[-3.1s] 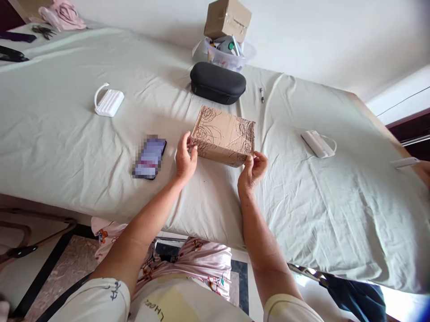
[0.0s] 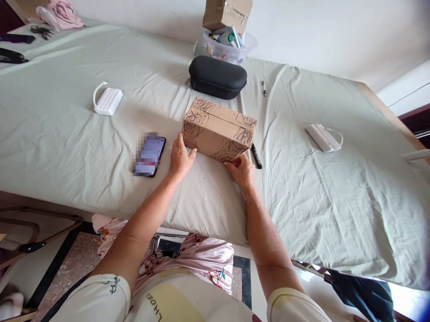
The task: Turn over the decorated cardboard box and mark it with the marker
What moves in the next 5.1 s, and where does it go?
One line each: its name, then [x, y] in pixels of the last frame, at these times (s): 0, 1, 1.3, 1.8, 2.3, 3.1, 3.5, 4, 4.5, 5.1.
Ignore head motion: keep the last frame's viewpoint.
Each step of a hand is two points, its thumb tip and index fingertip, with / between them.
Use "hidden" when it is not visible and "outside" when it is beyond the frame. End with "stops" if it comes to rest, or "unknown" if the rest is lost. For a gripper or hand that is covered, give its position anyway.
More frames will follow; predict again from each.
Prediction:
decorated cardboard box: [219, 131] [214, 122] [217, 122] [216, 125] [220, 128] [218, 130] [212, 129] [222, 128] stops
left hand: [195, 148]/[183, 134] [217, 154]/[214, 135] [217, 155]/[214, 139] [209, 152]/[202, 137] [195, 150]/[193, 142] [198, 142]/[196, 137] [189, 138]/[189, 138] [191, 140]/[194, 136] [195, 154]/[203, 140] [197, 151]/[199, 141]
right hand: [224, 162]/[234, 163] [214, 163]/[213, 146] [221, 161]/[220, 145] [237, 151]/[234, 147] [242, 152]/[241, 147] [221, 163]/[226, 164] [223, 160]/[228, 160] [241, 154]/[246, 154] [236, 154]/[242, 151] [220, 163]/[224, 165]

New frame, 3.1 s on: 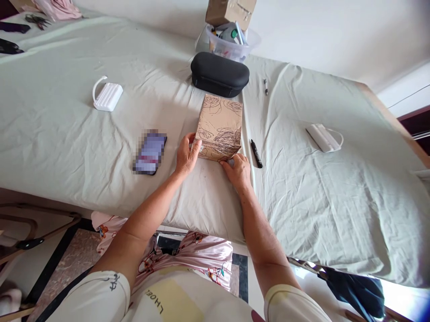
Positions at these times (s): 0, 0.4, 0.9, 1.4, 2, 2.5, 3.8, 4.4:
left hand: [199, 140]/[197, 135] [191, 136]/[190, 136] [193, 138]/[195, 134] [196, 152]/[205, 138] stops
right hand: [221, 161]/[226, 163] [224, 159]/[228, 159] [242, 153]/[247, 153] [238, 153]/[244, 150] [221, 162]/[225, 163] [212, 165]/[215, 168] [221, 158]/[221, 158] [257, 148]/[256, 150]

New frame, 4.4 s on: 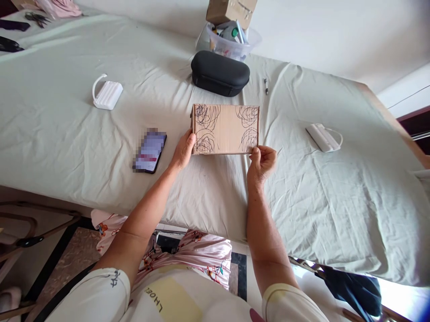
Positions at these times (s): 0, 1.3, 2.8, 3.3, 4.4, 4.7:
decorated cardboard box: [225, 129] [222, 132] [221, 130] [221, 130] [222, 125] [234, 126]
left hand: [193, 133]/[201, 131] [210, 151]/[217, 145] [219, 159]/[215, 139] [218, 159]/[214, 140] [207, 149]/[202, 130] [214, 154]/[209, 140]
right hand: [257, 147]/[257, 149] [228, 156]/[225, 147] [230, 157]/[226, 147] [243, 151]/[258, 138] [242, 149]/[242, 143] [258, 151]/[267, 136]

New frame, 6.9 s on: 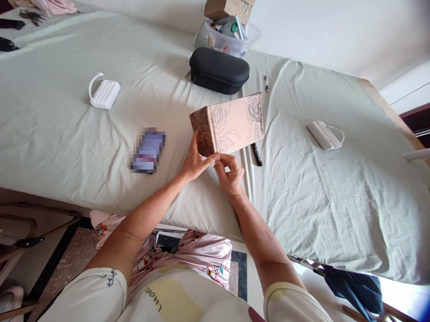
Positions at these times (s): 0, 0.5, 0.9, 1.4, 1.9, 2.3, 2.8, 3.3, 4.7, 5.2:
decorated cardboard box: [226, 124] [228, 123] [225, 125] [221, 132] [220, 129] [219, 128] [222, 126] [228, 137] [227, 129] [227, 127]
right hand: [217, 160]/[216, 158] [231, 152]/[235, 150] [260, 145]/[263, 145] [256, 145]/[253, 150] [245, 147]/[247, 146] [234, 157]/[239, 154] [240, 154]/[242, 148] [267, 151]/[261, 152] [249, 152]/[256, 136] [237, 155]/[247, 141]

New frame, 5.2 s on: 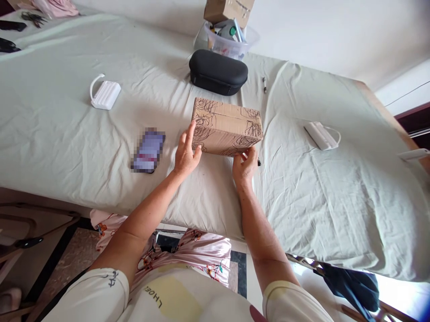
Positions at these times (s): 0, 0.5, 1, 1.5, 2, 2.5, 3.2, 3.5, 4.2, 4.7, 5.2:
decorated cardboard box: [226, 127] [226, 127] [224, 136] [223, 132] [219, 131] [214, 126] [214, 128] [215, 126] [218, 124] [219, 122] [211, 121]
left hand: [203, 143]/[192, 120] [203, 144]/[188, 120] [198, 141]/[198, 131] [211, 153]/[219, 144] [204, 148]/[211, 140] [215, 158]/[212, 140] [207, 150]/[208, 138] [204, 144]/[196, 131] [196, 153]/[194, 151] [195, 147]/[194, 148] [189, 137]/[190, 135]
right hand: [237, 155]/[246, 141] [233, 155]/[243, 142] [253, 152]/[258, 141] [218, 157]/[218, 143] [244, 151]/[243, 141] [215, 162]/[210, 154] [245, 148]/[244, 144] [239, 149]/[238, 152] [228, 158]/[228, 159] [227, 156]/[227, 159] [236, 153]/[234, 151]

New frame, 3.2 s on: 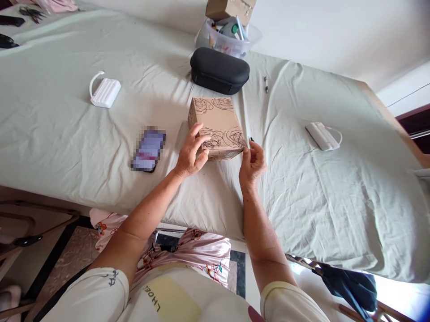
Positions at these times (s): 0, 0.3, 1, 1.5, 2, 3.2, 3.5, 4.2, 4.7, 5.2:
decorated cardboard box: [216, 127] [217, 125] [219, 123] [220, 122] [212, 120] [230, 126] [231, 125] [218, 123] [220, 126] [222, 126]
left hand: [208, 150]/[209, 138] [205, 143]/[197, 130] [197, 153]/[195, 150] [195, 147]/[195, 148] [190, 137]/[191, 135] [208, 147]/[220, 137] [209, 151]/[216, 134] [203, 145]/[211, 137] stops
right hand: [247, 147]/[245, 144] [240, 148]/[239, 152] [229, 158]/[229, 159] [228, 156]/[227, 159] [237, 153]/[235, 151] [241, 151]/[239, 141] [250, 149]/[248, 142] [233, 157]/[234, 154] [229, 155]/[234, 138] [224, 154]/[226, 139]

